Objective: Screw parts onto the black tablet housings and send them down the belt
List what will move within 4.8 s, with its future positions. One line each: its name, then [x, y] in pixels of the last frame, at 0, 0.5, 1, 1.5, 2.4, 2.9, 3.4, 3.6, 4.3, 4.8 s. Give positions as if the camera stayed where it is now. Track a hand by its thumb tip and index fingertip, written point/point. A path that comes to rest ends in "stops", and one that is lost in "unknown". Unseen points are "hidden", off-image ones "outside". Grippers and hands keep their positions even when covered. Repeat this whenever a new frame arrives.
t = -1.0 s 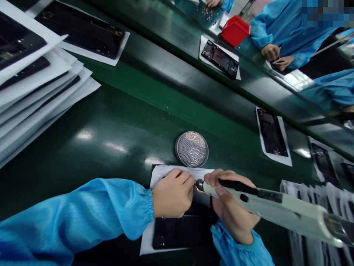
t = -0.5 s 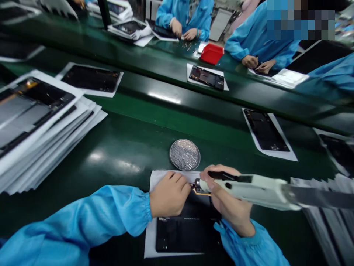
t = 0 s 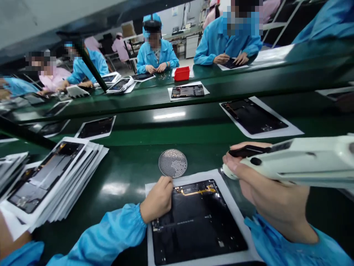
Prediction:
white electric screwdriver: [301, 163] [317, 153] [265, 153] [234, 152] [287, 144] [327, 149] [288, 142] [254, 146] [192, 147] [184, 149]
black tablet housing on white sheet: [194, 220] [188, 210] [156, 142] [141, 125] stops
black tablet housing on white sheet: [253, 117] [253, 117] [253, 117] [253, 117] [233, 163] [210, 213] [188, 220] [178, 220] [177, 217] [173, 217]
left hand: [171, 189]/[175, 191] [163, 188]/[168, 189] [149, 119]/[150, 122] [213, 135]/[211, 133] unknown
right hand: [226, 159]/[232, 151] [242, 153]/[255, 145] unknown

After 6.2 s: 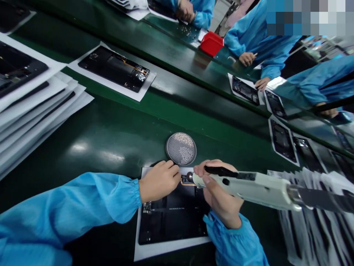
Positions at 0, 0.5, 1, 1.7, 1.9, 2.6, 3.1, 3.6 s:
white electric screwdriver: [252, 188] [246, 186] [239, 182] [239, 189] [249, 184] [238, 159] [235, 158] [240, 186]
left hand: [178, 178]/[174, 178] [177, 184]/[171, 184] [177, 187]/[172, 186] [178, 187]/[172, 187] [178, 185]/[176, 183] [179, 190]/[178, 183] [178, 190]/[178, 183] [177, 187]/[174, 185]
right hand: [205, 175]/[209, 166] [200, 175]/[204, 167] [197, 174]/[200, 166] [195, 178]/[198, 173] [208, 171]/[213, 161] [200, 155]/[206, 147] [197, 152]/[203, 148] [197, 178]/[201, 167]

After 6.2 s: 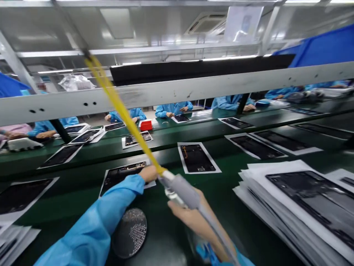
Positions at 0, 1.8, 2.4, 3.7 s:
white electric screwdriver: [177, 194] [238, 186] [147, 212] [134, 232]
black tablet housing on white sheet: [197, 157] outside outside outside
right hand: [174, 203]/[173, 198] [208, 193]/[213, 189] [133, 220]/[137, 210] [128, 238]/[127, 226]

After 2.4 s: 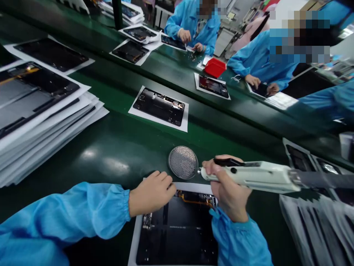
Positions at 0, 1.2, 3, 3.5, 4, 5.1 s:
white electric screwdriver: [254, 176] [265, 196] [236, 199] [254, 202] [236, 174] [243, 198]
black tablet housing on white sheet: [177, 229] [171, 223] [169, 226] [170, 225] [169, 220] [165, 222]
left hand: [166, 189]/[168, 190] [172, 190]/[169, 194] [181, 203]/[175, 198] [181, 205]/[180, 196] [182, 206]/[180, 197] [180, 204]/[176, 198]
right hand: [215, 165]/[222, 159] [220, 181]/[226, 173] [199, 188]/[202, 183] [210, 185]/[216, 176] [201, 165]/[207, 160] [203, 187]/[205, 178]

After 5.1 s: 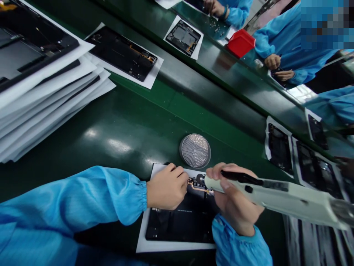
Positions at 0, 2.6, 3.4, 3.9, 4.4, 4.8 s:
white electric screwdriver: [277, 197] [296, 175] [301, 174] outside outside [302, 173]
black tablet housing on white sheet: [181, 211] [180, 91] [172, 83] stops
black tablet housing on white sheet: [280, 148] [280, 148] [286, 136] [263, 166] [217, 226] [191, 216]
left hand: [187, 189]/[183, 184] [224, 113]/[225, 107] [239, 135]/[236, 131] unknown
right hand: [223, 178]/[229, 170] [283, 176]/[291, 163] [295, 184]/[300, 174] [348, 201]/[342, 189] [343, 188]/outside [243, 157]/[252, 150]

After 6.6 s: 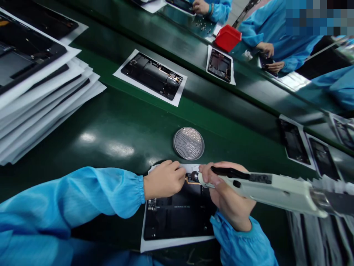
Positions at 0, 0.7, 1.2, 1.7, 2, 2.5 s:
white electric screwdriver: [265, 191] [249, 183] [248, 183] [269, 158] [253, 153] [251, 152]
left hand: [182, 178]/[177, 179] [179, 187]/[178, 179] [179, 187]/[178, 180] [183, 193]/[182, 183] [186, 193]/[185, 182] [184, 195]/[186, 182]
right hand: [211, 176]/[217, 167] [205, 172]/[209, 164] [202, 174]/[206, 167] [219, 152]/[225, 143] [212, 148]/[218, 142] [210, 148]/[216, 141]

